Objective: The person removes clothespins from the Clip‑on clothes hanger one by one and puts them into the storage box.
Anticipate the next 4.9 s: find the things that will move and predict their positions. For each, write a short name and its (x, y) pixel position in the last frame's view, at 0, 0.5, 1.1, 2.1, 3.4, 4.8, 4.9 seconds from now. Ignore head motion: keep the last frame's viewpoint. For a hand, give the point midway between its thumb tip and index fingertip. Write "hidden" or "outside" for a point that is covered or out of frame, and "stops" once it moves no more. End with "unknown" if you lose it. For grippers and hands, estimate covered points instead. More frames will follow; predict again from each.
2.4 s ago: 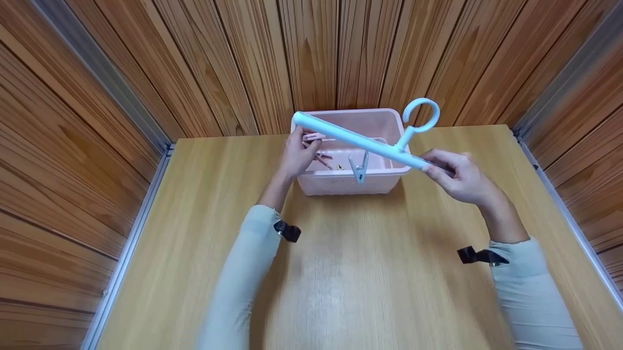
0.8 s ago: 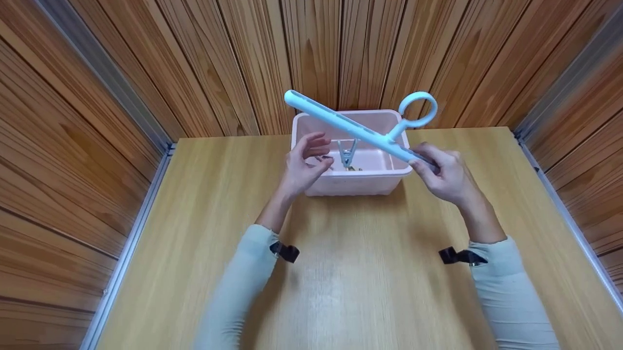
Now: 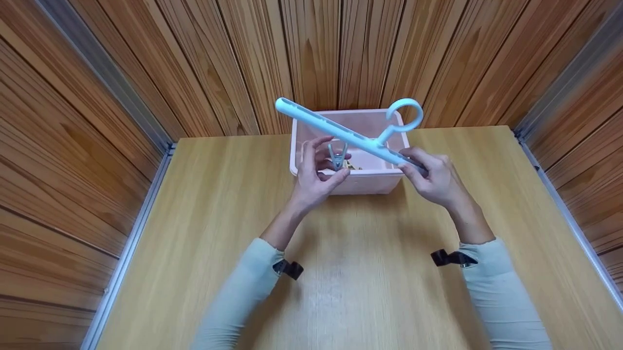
light blue clothes hanger: (364, 143) (360, 146) (355, 152) (363, 155) (372, 145) (375, 149) (375, 150)
light blue clothespin: (337, 157) (331, 158) (322, 158) hidden (314, 140) (318, 132) (319, 135)
right hand: (404, 162) (400, 164) (393, 170) (400, 178) (409, 171) stops

